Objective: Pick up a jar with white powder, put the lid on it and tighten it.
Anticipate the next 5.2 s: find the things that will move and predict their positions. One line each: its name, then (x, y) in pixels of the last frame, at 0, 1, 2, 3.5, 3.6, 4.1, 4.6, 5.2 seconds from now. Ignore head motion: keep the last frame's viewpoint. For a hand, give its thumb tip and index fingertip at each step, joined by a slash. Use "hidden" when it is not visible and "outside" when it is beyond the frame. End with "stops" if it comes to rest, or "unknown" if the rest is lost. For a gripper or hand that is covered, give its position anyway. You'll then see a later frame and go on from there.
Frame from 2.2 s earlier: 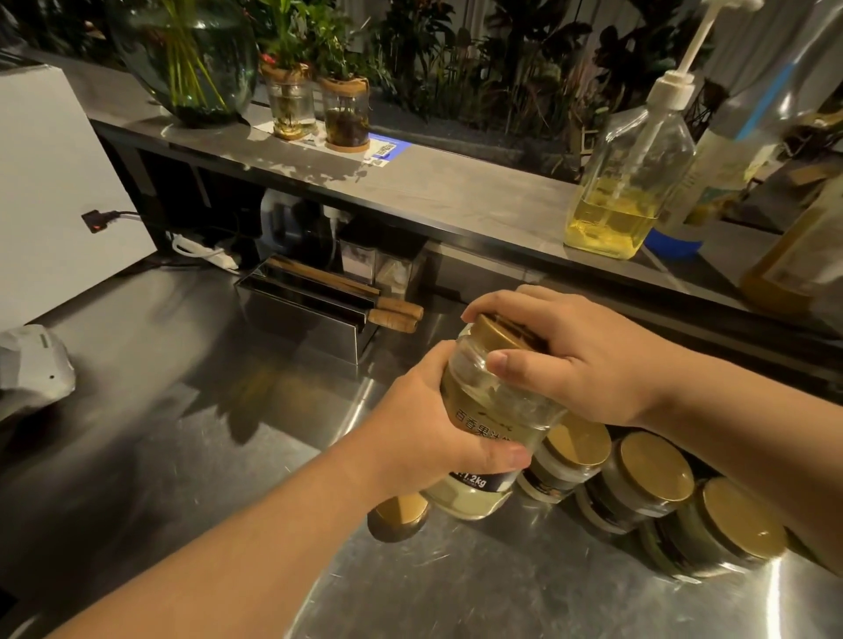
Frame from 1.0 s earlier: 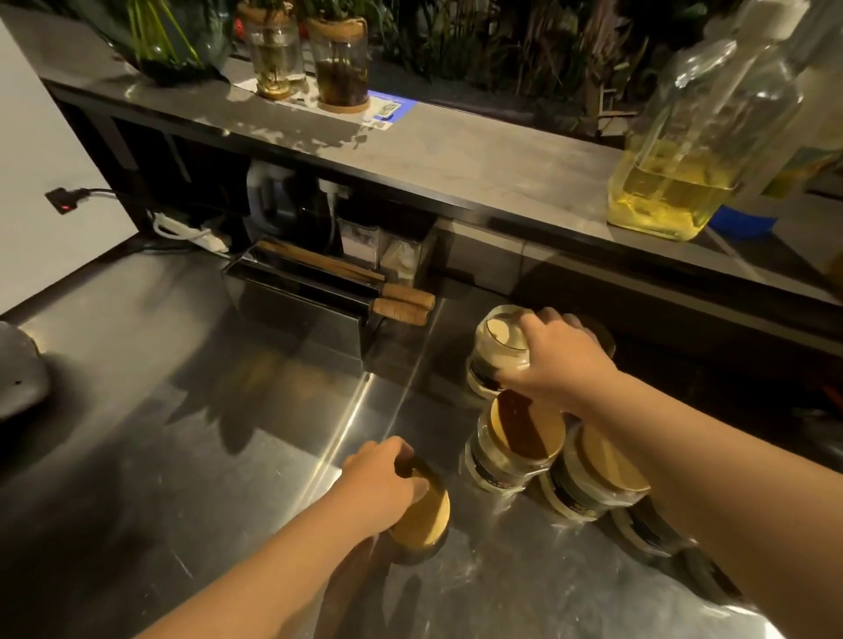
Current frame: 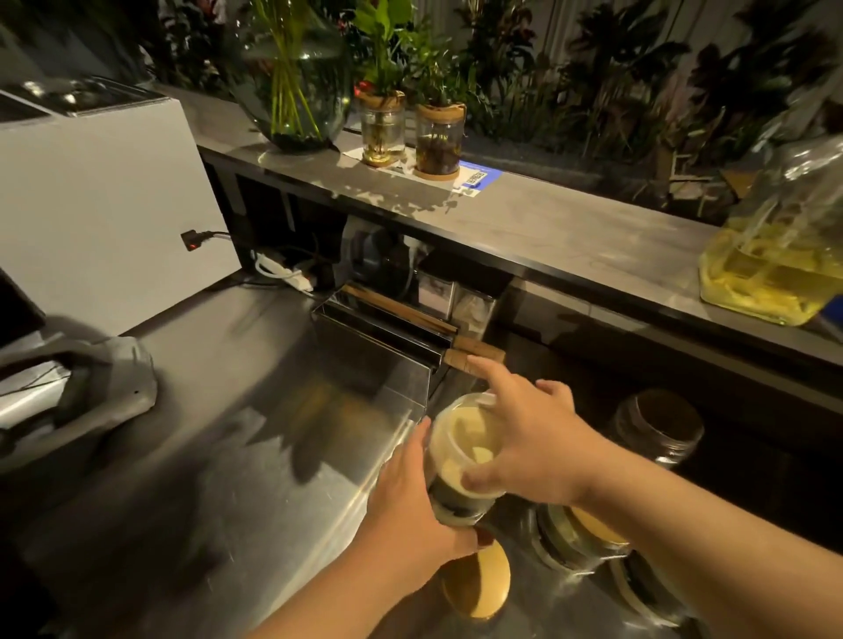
glass jar of white powder: (465, 461) (369, 585) (508, 620) (458, 552) (470, 537) (496, 502) (491, 451) (485, 460)
round gold lid: (477, 576) (460, 521) (563, 546) (493, 516) (495, 480) (520, 451) (501, 406) (492, 433)
left hand: (495, 533)/(435, 416) outside/(359, 545) outside/(496, 520) outside/(451, 453) outside/(460, 451) (538, 581)/(492, 447) (497, 449)/(498, 413) (479, 554)/(445, 479)
right hand: (453, 479)/(465, 354) (437, 570)/(449, 463) (463, 558)/(503, 460) (513, 622)/(409, 411) (446, 545)/(431, 397) (488, 498)/(472, 392) (465, 442)/(477, 370) (469, 460)/(484, 395)

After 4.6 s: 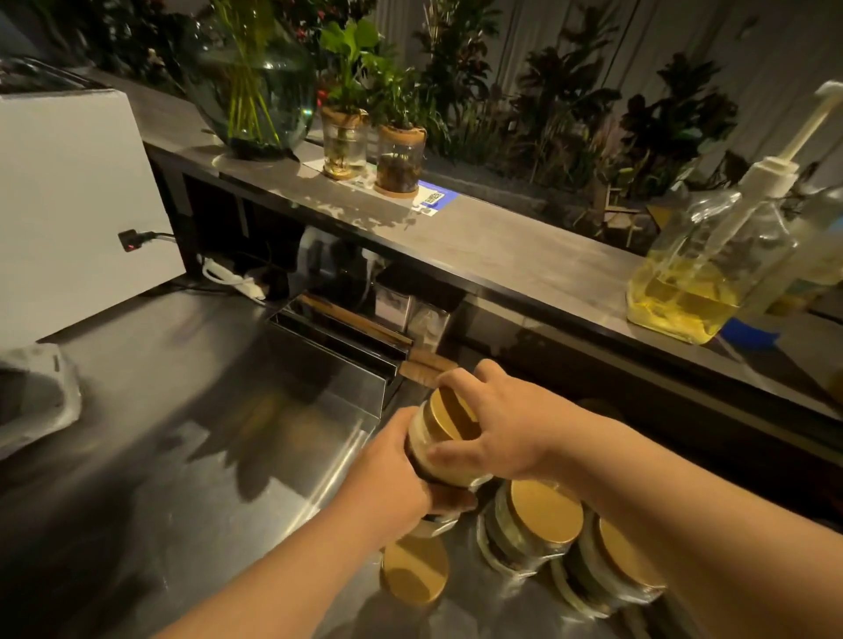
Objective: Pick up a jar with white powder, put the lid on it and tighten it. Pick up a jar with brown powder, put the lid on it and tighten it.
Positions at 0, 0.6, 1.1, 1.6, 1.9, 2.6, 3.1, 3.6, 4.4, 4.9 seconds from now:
glass jar of brown powder: (595, 415) (595, 415) (575, 439) (563, 432) (503, 380) (292, 503) (277, 585) (329, 637) (447, 630) (471, 603)
round gold lid: (454, 415) (445, 442) (458, 442) stops
round gold lid: (415, 568) (415, 568) (415, 568) (415, 568) (415, 568) (415, 568) (407, 565) (401, 503) (479, 494) (482, 477)
left hand: (450, 457)/(451, 422) (430, 561)/(398, 489) (426, 562)/(401, 510) (412, 546)/(387, 501) (415, 525)/(380, 469) (356, 531)/(301, 446) (328, 615)/(294, 509) outside/(363, 513) outside/(423, 478) (483, 627)/(437, 467)
right hand: (420, 450)/(433, 381) (423, 469)/(438, 406) (565, 427)/(608, 405) (544, 418)/(602, 400) (478, 413)/(520, 326) (328, 529)/(359, 403) (405, 607)/(390, 514) (403, 601)/(354, 477) (427, 519)/(445, 425) (429, 457)/(456, 393)

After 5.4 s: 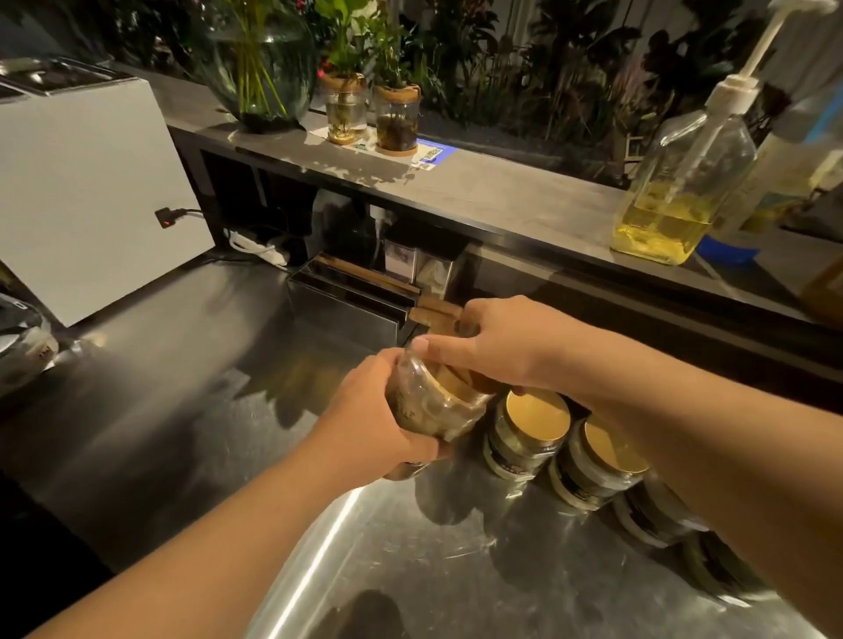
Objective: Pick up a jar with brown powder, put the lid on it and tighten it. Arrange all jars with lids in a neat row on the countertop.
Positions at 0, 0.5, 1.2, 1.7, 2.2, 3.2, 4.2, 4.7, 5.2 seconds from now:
glass jar of light yellow powder: (594, 464) (594, 464) (594, 464) (594, 464) (594, 464) (523, 425) (525, 419) (523, 421) (520, 411)
glass jar of white powder: (524, 435) (524, 435) (524, 435) (452, 388) (453, 383) stops
glass jar of brown powder: (432, 408) (432, 412) (404, 380) (397, 378) (405, 374) (399, 363) stops
round gold lid: (615, 443) (615, 443) (615, 443) (615, 443) (615, 443) (530, 395) (540, 396) (542, 397) (529, 388)
round gold lid: (536, 412) (536, 412) (536, 412) (454, 364) (457, 360) (462, 365) stops
round gold lid: (456, 372) (448, 359) (406, 338) (402, 347) (408, 350) (401, 343) stops
glass jar with gold lid: (656, 509) (656, 509) (656, 509) (656, 509) (656, 509) (656, 509) (596, 458) (587, 442) (601, 446)
glass jar with gold lid: (724, 568) (724, 568) (724, 568) (724, 568) (724, 568) (724, 568) (724, 568) (724, 568) (672, 492)
left hand: (454, 450)/(424, 359) (452, 451)/(434, 372) (420, 391)/(396, 302) (398, 391)/(398, 321) (395, 392)/(410, 322) (447, 403)/(467, 332) (530, 422)/(548, 385) (533, 412)/(549, 389) (582, 455)/(608, 421)
right hand: (405, 342)/(444, 334) (424, 366)/(430, 314) (415, 335)/(425, 291) (458, 399)/(459, 339) (450, 386)/(464, 340) (517, 428)/(530, 370) (599, 471)/(605, 393) (585, 453)/(594, 380) (696, 511)/(692, 429)

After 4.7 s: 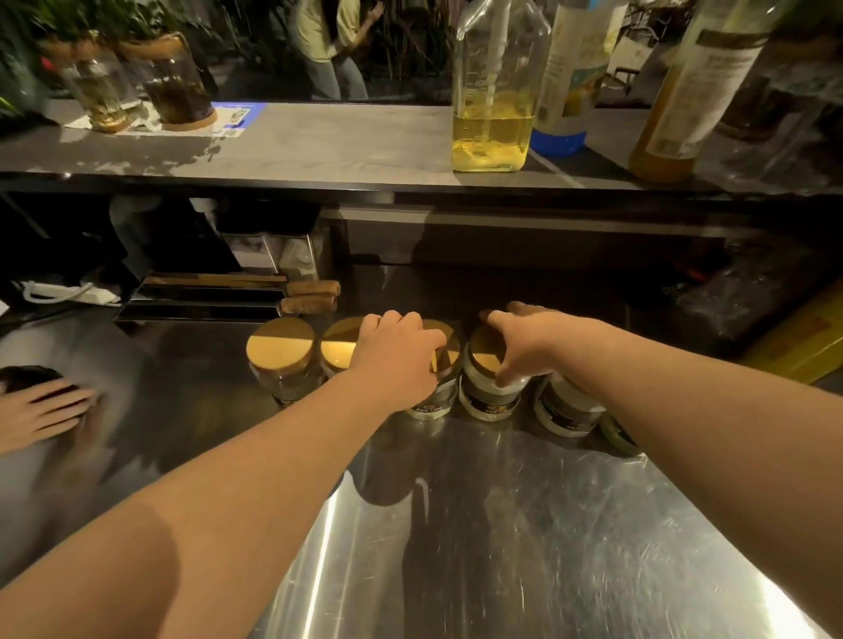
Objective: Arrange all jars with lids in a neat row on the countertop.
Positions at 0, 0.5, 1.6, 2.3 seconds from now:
glass jar with gold lid: (566, 404) (575, 387) (572, 376) (572, 376)
glass jar with gold lid: (623, 436) (623, 436) (664, 410) (637, 387)
left hand: (433, 364)/(442, 335) (491, 387)/(505, 345) (498, 377)/(508, 347) (504, 374)/(509, 349)
right hand: (492, 385)/(483, 310) (597, 397)/(577, 323) (665, 414)/(630, 334) (657, 394)/(619, 318)

